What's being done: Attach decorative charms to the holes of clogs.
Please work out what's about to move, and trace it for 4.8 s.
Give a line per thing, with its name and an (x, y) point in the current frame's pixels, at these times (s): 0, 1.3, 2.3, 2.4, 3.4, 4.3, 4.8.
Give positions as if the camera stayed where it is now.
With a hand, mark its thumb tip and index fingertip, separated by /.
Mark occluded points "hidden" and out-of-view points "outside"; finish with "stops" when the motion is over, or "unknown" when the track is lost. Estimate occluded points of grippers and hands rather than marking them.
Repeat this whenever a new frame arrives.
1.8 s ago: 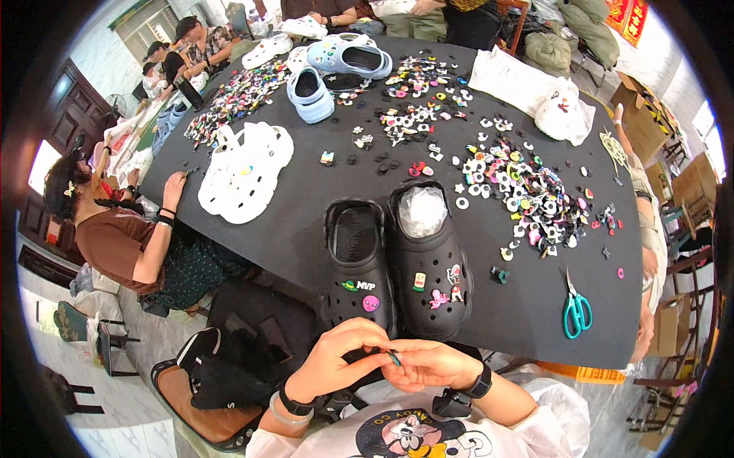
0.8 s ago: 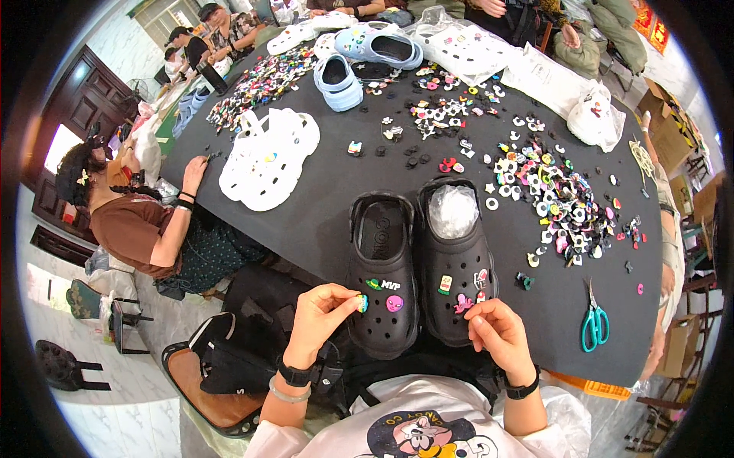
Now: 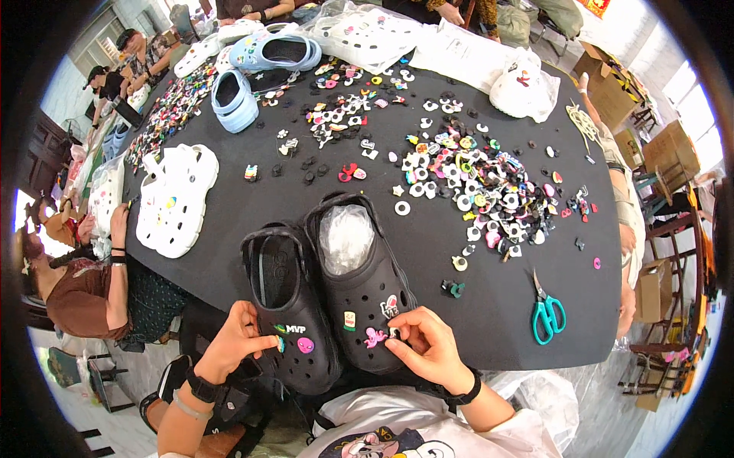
black clog with MVP and pink smiley charms: (290, 311) (290, 312) (252, 308) (252, 309) (250, 298) stops
black clog with pink octopus charm and stuffing: (362, 286) (366, 289) (333, 297) stops
small blue-green round charm: (280, 343) hidden (236, 330) stops
left hand: (276, 339)/(257, 313) (333, 370)/(322, 340) (312, 338)/(307, 315) (317, 330)/(308, 314) (310, 308)/(306, 310) (309, 313)/(306, 312) (316, 317)/(310, 318)
right hand: (388, 343)/(392, 324) (391, 345)/(417, 281) (410, 334)/(414, 297) (417, 331)/(420, 297) (342, 353)/(328, 333) (434, 316)/(439, 289) (459, 299)/(465, 287)

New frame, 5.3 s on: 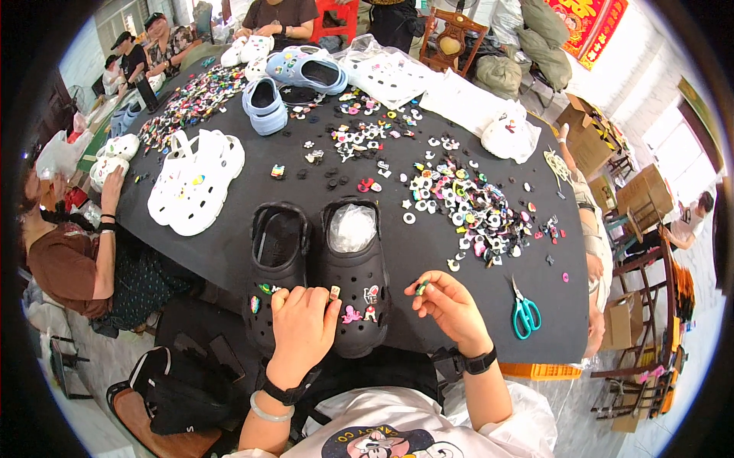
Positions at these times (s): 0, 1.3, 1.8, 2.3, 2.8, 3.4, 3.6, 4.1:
black clog with pink octopus charm and stuffing: (356, 277) (358, 270) (357, 261) (359, 266) (340, 251) (331, 233) (331, 248) (342, 274)
left hand: (336, 302)/(328, 302) (341, 304)/(341, 295) (340, 303)/(339, 296) (342, 305)/(340, 301) (329, 291)/(316, 294) (326, 289)/(311, 294) (327, 293)/(312, 299) (329, 297)/(322, 288)
right hand: (431, 287)/(420, 280) (359, 285)/(386, 219) (359, 282)/(376, 224) (356, 280)/(378, 221) (338, 266)/(378, 218) (329, 265)/(352, 213) (331, 271)/(353, 218) (335, 278)/(359, 223)

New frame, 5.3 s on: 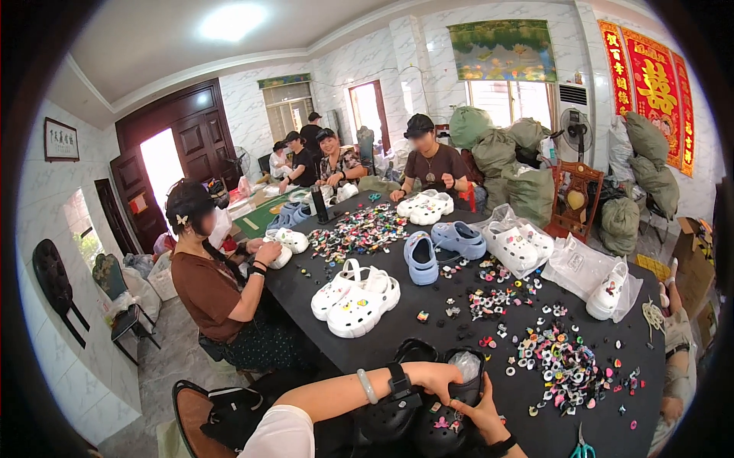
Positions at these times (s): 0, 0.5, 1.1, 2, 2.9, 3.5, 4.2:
black clog with pink octopus charm and stuffing: (450, 406) (450, 408) (449, 405) (459, 372) (458, 378) (462, 360) (463, 369)
right hand: (452, 404)/(484, 374) (450, 405)/(483, 371) (452, 404)/(479, 374) (442, 398)/(465, 370) (436, 405)/(464, 367) (437, 389)/(458, 361) (434, 395)/(457, 367)

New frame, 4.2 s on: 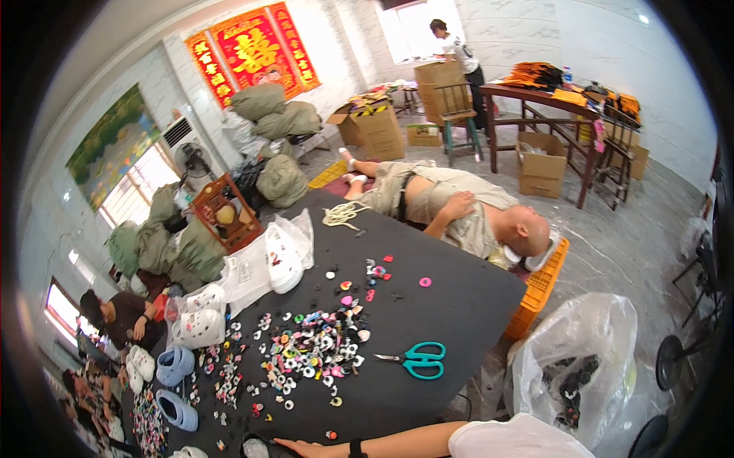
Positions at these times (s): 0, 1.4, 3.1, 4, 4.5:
black clog with pink octopus charm and stuffing: (266, 449) outside stops
right hand: outside/(275, 442) outside/(281, 435) outside/(283, 430) outside/(286, 429) outside/(316, 444)

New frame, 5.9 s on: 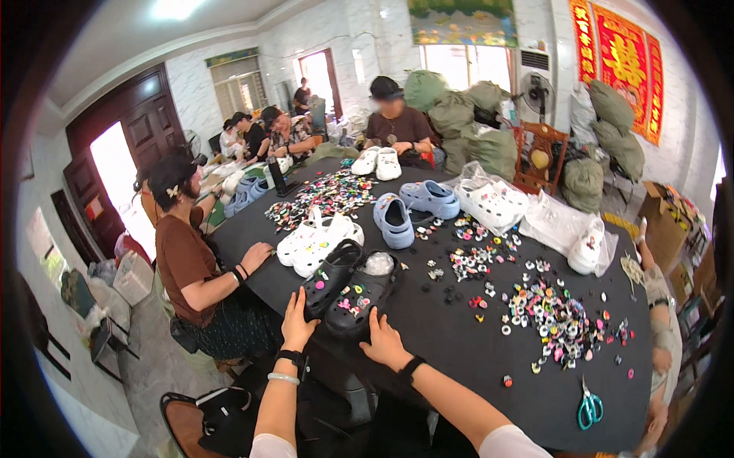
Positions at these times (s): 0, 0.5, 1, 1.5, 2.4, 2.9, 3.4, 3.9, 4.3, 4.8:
clear plastic bag of black clogs: hidden hidden hidden outside outside outside outside (563, 426) (443, 355) (438, 363)
left hand: (320, 325)/(303, 287) (321, 360)/(302, 337) (332, 405)/(337, 392) (338, 395)/(338, 391) (376, 411)/(372, 406) (372, 412)/(375, 399) (382, 419)/(381, 407) (418, 451)/(438, 419) (394, 406)/(396, 365) (393, 368)/(384, 351)
right hand: (361, 347)/(376, 309) outside/(430, 428) outside outside outside outside unknown

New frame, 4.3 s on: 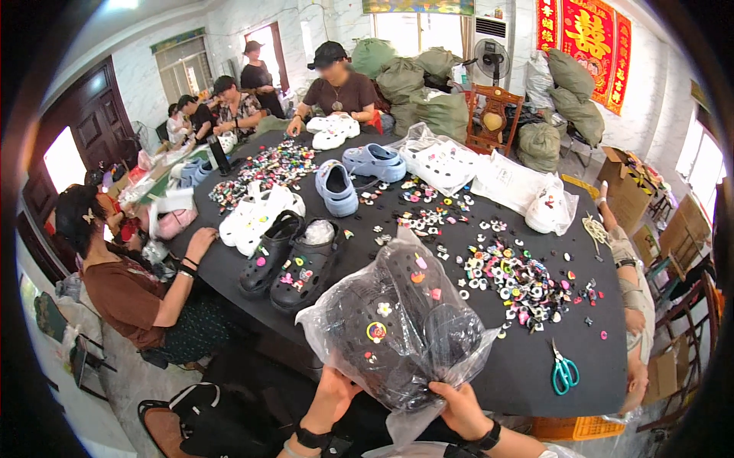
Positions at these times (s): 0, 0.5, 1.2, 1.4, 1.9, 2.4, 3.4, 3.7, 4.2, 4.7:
clear plastic bag of black clogs: (396, 330) (392, 339) (397, 329) (406, 332) (434, 335) (433, 333) (433, 336) stops
left hand: (350, 390)/(350, 343) (347, 346)/(337, 328) (350, 330)/(361, 332) (351, 337)/(363, 337) (376, 339)/(370, 319) (401, 414)/(409, 383) (392, 419)/(396, 407) (399, 426)/(409, 409) (403, 423)/(407, 413) (381, 411)/(383, 406)
right hand: (431, 386)/(427, 371) (441, 397)/(438, 394) (477, 350)/(469, 332) (478, 366)/(479, 340) (514, 382)/(516, 367) (480, 389)/(480, 377) (416, 407)/(409, 423) (418, 416)/(415, 430) (418, 417)/(425, 436) (523, 376)/(526, 396)

